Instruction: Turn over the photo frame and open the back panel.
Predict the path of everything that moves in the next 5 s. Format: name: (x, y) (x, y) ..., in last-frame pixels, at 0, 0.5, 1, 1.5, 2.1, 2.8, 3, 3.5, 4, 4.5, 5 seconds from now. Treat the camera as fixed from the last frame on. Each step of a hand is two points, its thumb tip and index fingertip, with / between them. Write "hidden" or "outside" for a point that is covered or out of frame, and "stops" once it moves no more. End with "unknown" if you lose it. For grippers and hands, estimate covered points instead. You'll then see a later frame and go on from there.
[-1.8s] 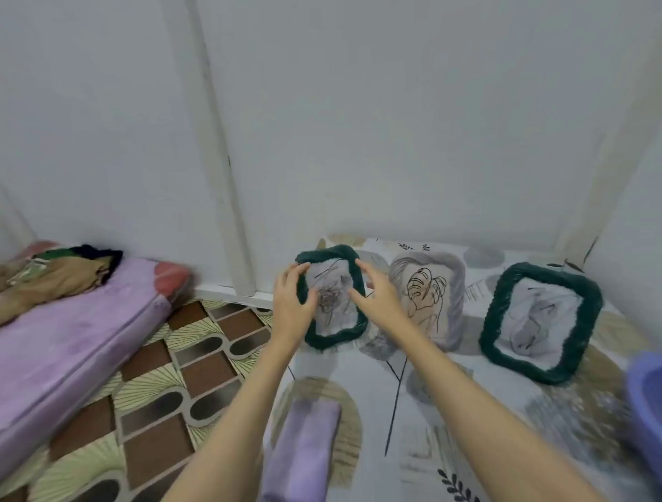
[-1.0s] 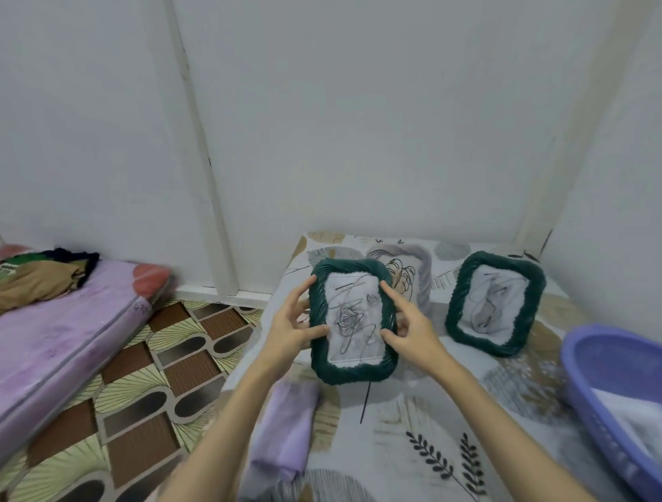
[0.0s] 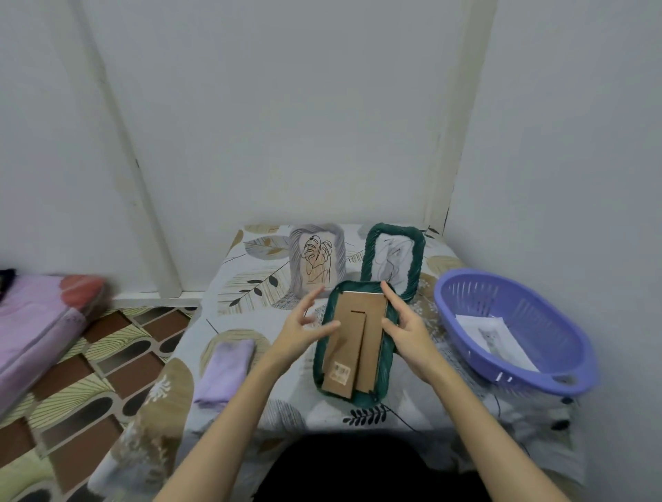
green woven photo frame: (356, 343) (352, 363) (352, 366) (352, 367) (351, 365) (351, 361) stops
brown cardboard back panel: (355, 340) (351, 359) (350, 361) (350, 362) (349, 359) (349, 357) (349, 357) (349, 357) (349, 357) (349, 357) (345, 353)
left hand: (339, 322)/(327, 285) (348, 356)/(327, 317) (348, 352)/(325, 328) (343, 351)/(326, 322) (347, 352)/(327, 318) (336, 408)/(331, 369) (336, 401)/(329, 380) (333, 399)/(329, 383) (333, 400)/(334, 387) (320, 356)/(314, 338) (317, 367)/(322, 346)
right hand: (380, 318)/(379, 278) (363, 338)/(373, 310) (353, 343)/(368, 321) (355, 344)/(366, 323) (352, 340)/(363, 318) (373, 411)/(368, 369) (362, 403)/(370, 378) (367, 403)/(375, 387) (366, 404)/(372, 396) (365, 359)/(375, 339) (334, 362)/(358, 344)

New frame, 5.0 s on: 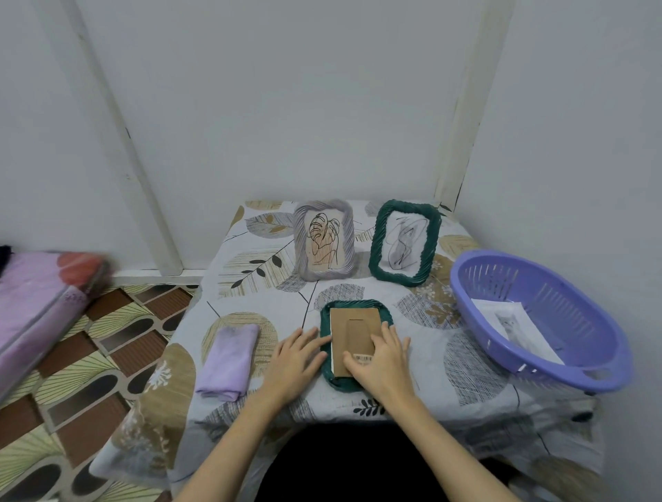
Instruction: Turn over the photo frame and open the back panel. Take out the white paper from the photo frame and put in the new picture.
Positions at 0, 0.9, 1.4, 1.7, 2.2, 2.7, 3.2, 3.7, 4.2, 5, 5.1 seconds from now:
green woven photo frame: (357, 345) (355, 344) (335, 345) stops
brown cardboard back panel: (356, 340) (365, 324) (427, 336) (420, 339) (399, 339) stops
white paper sheet: hidden (357, 350) (357, 350) (357, 350) (357, 350) (327, 327) (334, 317) (440, 294) (468, 325) (460, 333) (460, 333)
left hand: (326, 355)/(331, 331) (340, 358)/(338, 329) (336, 346)/(331, 322) (325, 343)/(323, 319) (304, 343)/(302, 318) (325, 349)/(310, 317) (324, 339)/(323, 309) (405, 315)/(402, 282) (450, 341)/(437, 307) (472, 306)/(456, 274) (473, 307)/(455, 274)
right hand: (344, 350)/(368, 330) (360, 336)/(383, 317) (422, 354)/(430, 329) (412, 353)/(421, 331) (386, 348)/(397, 325) (338, 361)/(340, 333) (376, 325)/(377, 294) (475, 320)/(466, 296) (487, 309)/(480, 285) (509, 318)/(518, 303) (511, 343)/(529, 327)

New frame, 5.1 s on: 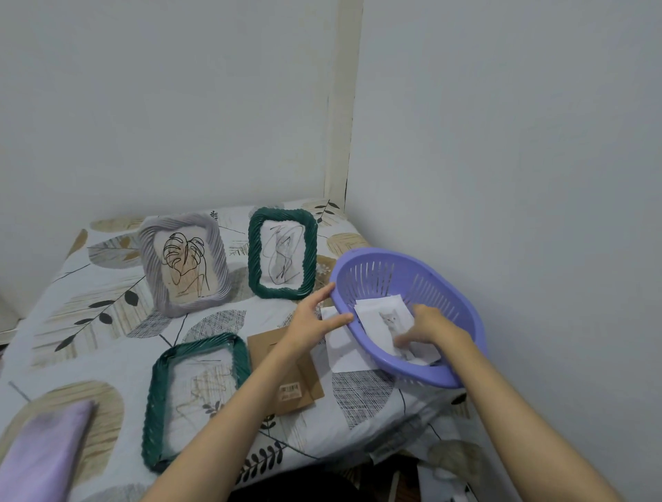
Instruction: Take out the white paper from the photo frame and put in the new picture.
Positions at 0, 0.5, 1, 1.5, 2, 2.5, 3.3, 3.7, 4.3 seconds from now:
cat picture print: (394, 328) (405, 325) (355, 293) (269, 325) (155, 404) (136, 437) (58, 475) (51, 479) outside
left hand: (352, 317)/(334, 283) (352, 316)/(333, 281) (339, 262)/(355, 250) (269, 310)/(263, 285) (189, 400)/(183, 345) (184, 422)/(186, 375) (161, 451)/(181, 380) (182, 438)/(182, 378) (180, 438)/(182, 381)
right hand: (395, 343)/(410, 322) (422, 321)/(428, 318) (355, 307)/(359, 310) (317, 325)/(302, 306) (226, 400)/(222, 362) (216, 407)/(216, 371) (218, 420)/(217, 379) (220, 419)/(220, 378) (260, 373)/(294, 351)

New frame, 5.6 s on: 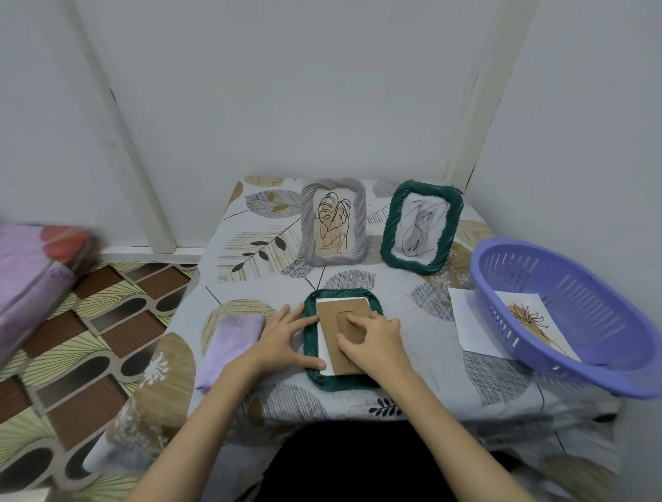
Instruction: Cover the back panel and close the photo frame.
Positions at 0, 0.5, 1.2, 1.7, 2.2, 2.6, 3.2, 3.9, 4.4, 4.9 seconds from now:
brown cardboard back panel: (348, 335) (348, 336) (352, 335) (363, 337) (367, 338) stops
left hand: (326, 369)/(321, 315) (324, 369)/(322, 314) (331, 360)/(325, 315) (342, 359)/(335, 317) (350, 362)/(340, 315) (373, 359)/(362, 315) stops
right hand: (339, 332)/(349, 309) (336, 334)/(348, 311) (338, 333)/(352, 312) (349, 335)/(364, 314) (394, 347)/(374, 322) (392, 365)/(382, 332) (396, 375)/(392, 354) (387, 308)/(387, 290) (376, 314)/(379, 293) (374, 315)/(381, 292)

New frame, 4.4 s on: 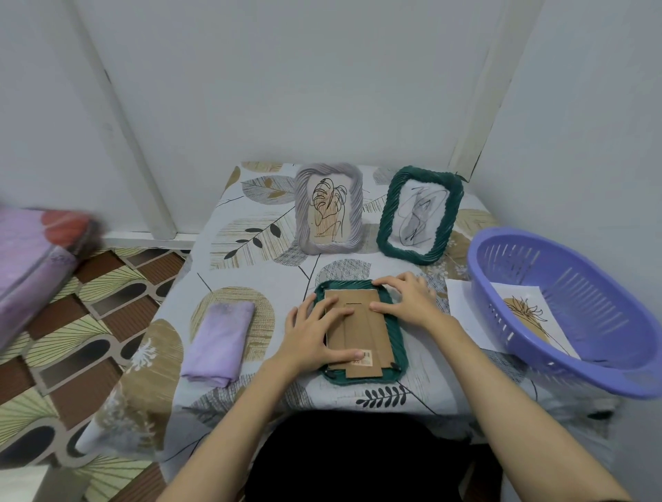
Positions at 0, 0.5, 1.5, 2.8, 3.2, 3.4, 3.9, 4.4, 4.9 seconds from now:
left hand: (362, 354)/(354, 308) (362, 354)/(354, 308) (335, 301)/(330, 280) (335, 369)/(336, 328) (336, 378)/(336, 327) (339, 372)/(335, 327) (338, 367)/(335, 329) (327, 348)/(334, 326) (329, 349)/(333, 328)
right hand: (369, 304)/(373, 282) (366, 304)/(374, 282) (356, 329)/(359, 305) (355, 327)/(359, 305) (356, 328)/(358, 305) (356, 328)/(358, 305) (355, 329)/(359, 306) (332, 362)/(371, 309) (328, 356)/(373, 312)

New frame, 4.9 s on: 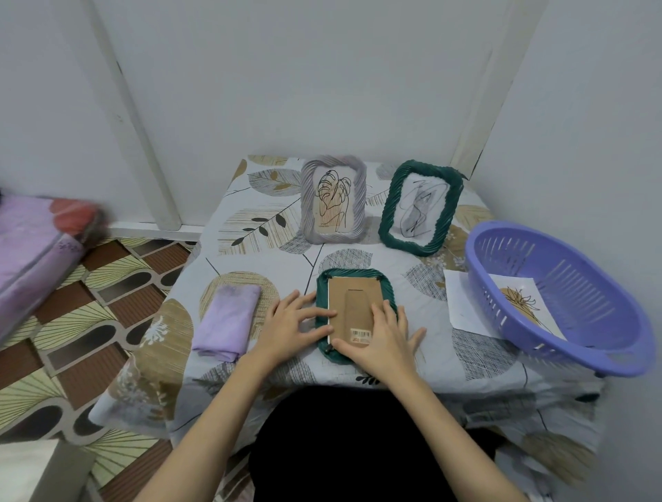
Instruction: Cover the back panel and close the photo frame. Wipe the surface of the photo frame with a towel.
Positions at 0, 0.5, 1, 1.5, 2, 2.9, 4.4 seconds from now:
green woven photo frame: (356, 316) (355, 308) (386, 291) (348, 310) (341, 326) (341, 326) (335, 323)
cat picture print: hidden hidden (380, 294) (345, 306) (341, 320) stops
folded lilac towel: (227, 321) (227, 321) (227, 321) (227, 321) (227, 321) (303, 291) (333, 316)
left hand: (333, 328)/(336, 310) (324, 315)/(314, 274) (356, 305)/(360, 258) (348, 326)/(317, 272) (330, 324)/(314, 285) (291, 302)/(297, 266) (313, 350)/(309, 285)
right hand: (331, 336)/(374, 297) (351, 335)/(359, 300) (391, 280)/(391, 238) (373, 309)/(380, 279) (374, 323)/(379, 297) (346, 297)/(355, 263) (334, 327)/(350, 314)

